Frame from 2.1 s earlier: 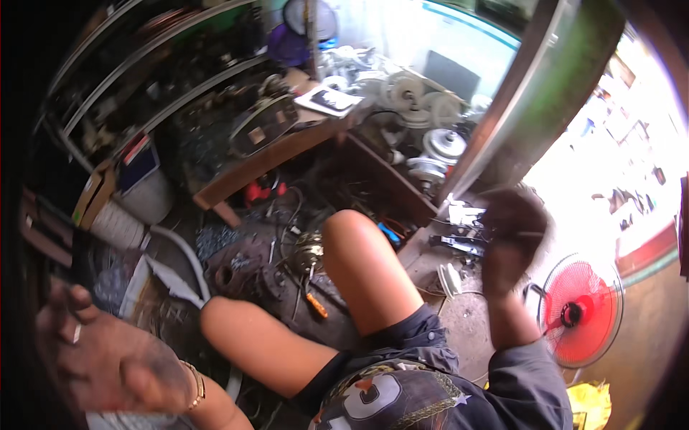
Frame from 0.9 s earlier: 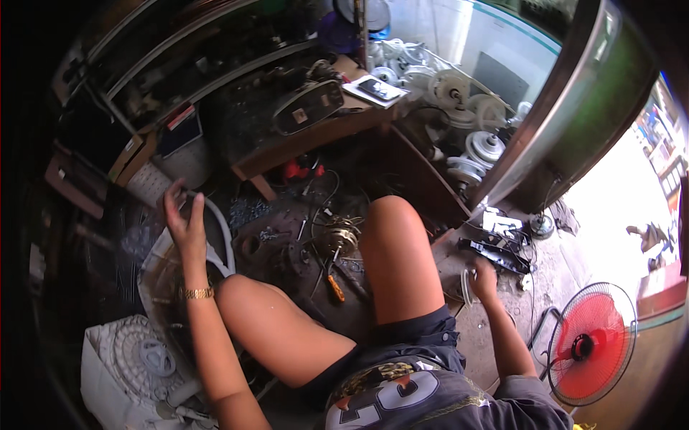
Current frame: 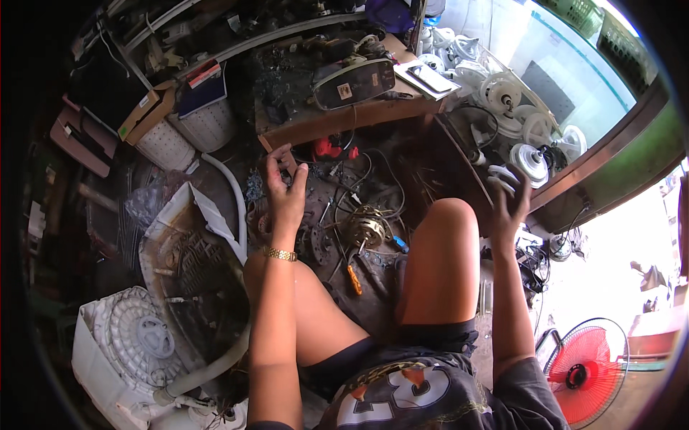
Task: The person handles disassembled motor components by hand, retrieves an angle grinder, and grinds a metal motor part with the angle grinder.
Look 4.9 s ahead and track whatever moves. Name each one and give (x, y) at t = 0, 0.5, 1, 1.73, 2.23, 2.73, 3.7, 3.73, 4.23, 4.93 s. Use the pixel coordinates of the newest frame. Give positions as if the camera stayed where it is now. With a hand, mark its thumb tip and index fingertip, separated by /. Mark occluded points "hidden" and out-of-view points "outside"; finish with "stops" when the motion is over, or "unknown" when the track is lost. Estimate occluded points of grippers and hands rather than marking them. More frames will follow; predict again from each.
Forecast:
gray motor end cover with rotor: (317, 245) (317, 245) (317, 245) (309, 238) (310, 239) (332, 190) (332, 210) (335, 209) (365, 217) (366, 195)
left hand: (304, 167)/(290, 148) (283, 175)/(269, 163) (254, 175)/(258, 174) (234, 184)/(229, 178) (227, 225)/(221, 218) (319, 216)/(295, 191) (318, 224)/(341, 204) (319, 229)/(342, 210) (380, 240)/(352, 202) (373, 211)/(349, 160)
right hand: (498, 186)/(508, 166) (368, 181)/(381, 160) (353, 222)/(356, 209) (305, 250)/(334, 235) (322, 238)/(327, 233) (367, 208)/(339, 194) (347, 234)/(347, 188) (348, 231)/(349, 185) (362, 219)/(365, 200) (374, 198)/(375, 174)

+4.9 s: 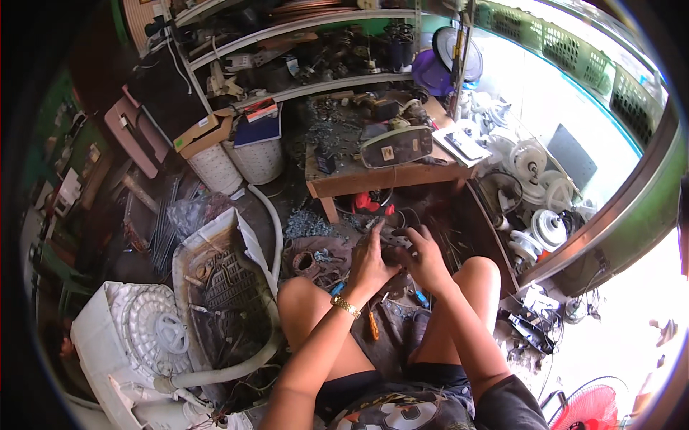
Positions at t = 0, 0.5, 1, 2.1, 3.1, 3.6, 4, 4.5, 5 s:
gray motor end cover with rotor: (391, 249) (382, 239) (338, 223) (78, 281) hidden hidden hidden hidden hidden
left hand: (396, 263)/(380, 219) (388, 254)/(372, 200) (334, 226)/(317, 197) (67, 253)/(65, 260) unknown
right hand: (398, 253)/(401, 232) (410, 254)/(386, 233) (433, 261)/(434, 232) (507, 357)/(513, 349) (498, 362)/(504, 354) (495, 360)/(501, 353) (492, 361)/(498, 356) (489, 367)/(493, 363) (499, 336)/(501, 332)

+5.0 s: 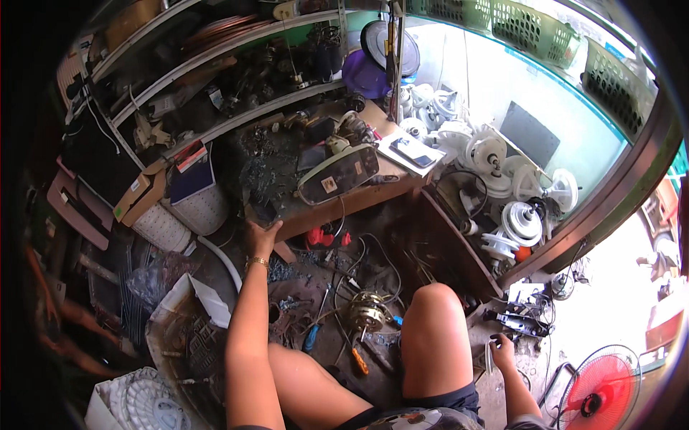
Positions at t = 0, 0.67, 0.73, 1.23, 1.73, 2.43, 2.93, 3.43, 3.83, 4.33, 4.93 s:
red angle grinder: hidden hidden hidden hidden (307, 7) outside (316, 44) (333, 200) (350, 270) (306, 284) (244, 280)
left hand: (280, 223)/(252, 217) (257, 198)/(250, 185) (257, 194)/(251, 181) (245, 192)/(237, 198) (248, 200)/(240, 203) (253, 198)/(248, 204) (243, 194)/(236, 198) (252, 195)/(264, 184) (348, 291)/(352, 248) (299, 284)/(283, 257) (195, 289)/(213, 266)
right hand: (491, 344)/(492, 339) (443, 238)/(441, 229) (435, 220)/(432, 212) (334, 64)/(336, 65) (309, 11)/(314, 9) (318, 10)/(322, 10) (327, 58)/(326, 59) (374, 256)/(366, 224) (392, 354)/(397, 290) (355, 326)/(374, 297) (492, 259)/(492, 257)

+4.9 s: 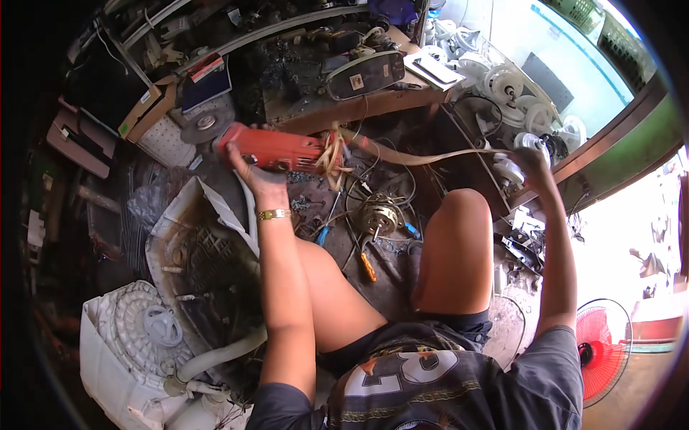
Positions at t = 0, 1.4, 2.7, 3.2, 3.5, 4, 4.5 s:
red angle grinder: (269, 148) (234, 185) (258, 185) (284, 175) (363, 146) (443, 143) (430, 166)
brass motor end cover: (382, 205) (382, 205) (382, 205) (382, 205) (379, 206) (374, 208) (369, 209)
left hand: (216, 156)/(237, 137) (215, 176)/(228, 165) (238, 168)/(258, 159) (266, 156)/(271, 151) (366, 127)/(356, 120) (418, 171)/(411, 174) (374, 235)/(365, 240)
right hand: (503, 158)/(502, 159) (569, 353)/(565, 353) (446, 254)/(447, 255) (480, 220)/(479, 223) (429, 168)/(426, 139) (445, 173)/(455, 149) (435, 188)/(447, 174)

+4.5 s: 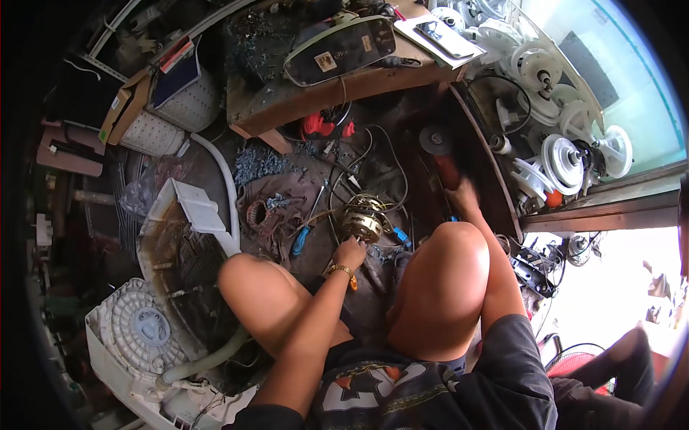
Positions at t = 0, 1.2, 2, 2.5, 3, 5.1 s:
red angle grinder: (445, 163) (453, 176) stops
brass motor housing with rotor and shaft: (363, 223) (343, 269) (380, 273) (347, 303) (335, 322) (435, 231)
brass motor end cover: (367, 206) (367, 242) (349, 256) (331, 319) (324, 312) (318, 192)
left hand: (366, 243)/(356, 245) (336, 281)/(335, 292) (267, 256)/(300, 251) (288, 313)/(322, 293) (298, 323)/(320, 293) (311, 193)/(320, 187)
right hand: (447, 192)/(464, 176) (351, 285)/(368, 230) (401, 277)/(381, 267) (381, 305)/(368, 299) (359, 318)/(354, 278) (480, 203)/(436, 195)

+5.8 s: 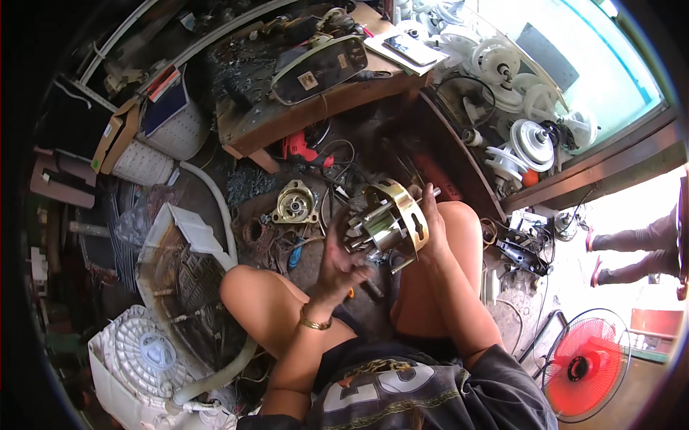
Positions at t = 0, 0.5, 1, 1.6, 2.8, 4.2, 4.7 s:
brass motor housing with rotor and shaft: (391, 223) (357, 279) (353, 306) (363, 320) (378, 321) (352, 297) (371, 285)
left hand: (364, 254)/(350, 210) (362, 310)/(340, 270) (365, 338)/(331, 297) (379, 351)/(327, 325) (385, 347)/(345, 326) (374, 328)/(330, 311) (288, 337)/(287, 313)
right hand: (432, 185)/(408, 204) (381, 332)/(395, 217) (388, 355)/(411, 222) (409, 346)/(407, 226) (425, 358)/(414, 245) (376, 319)/(375, 271) (402, 270)/(368, 279)

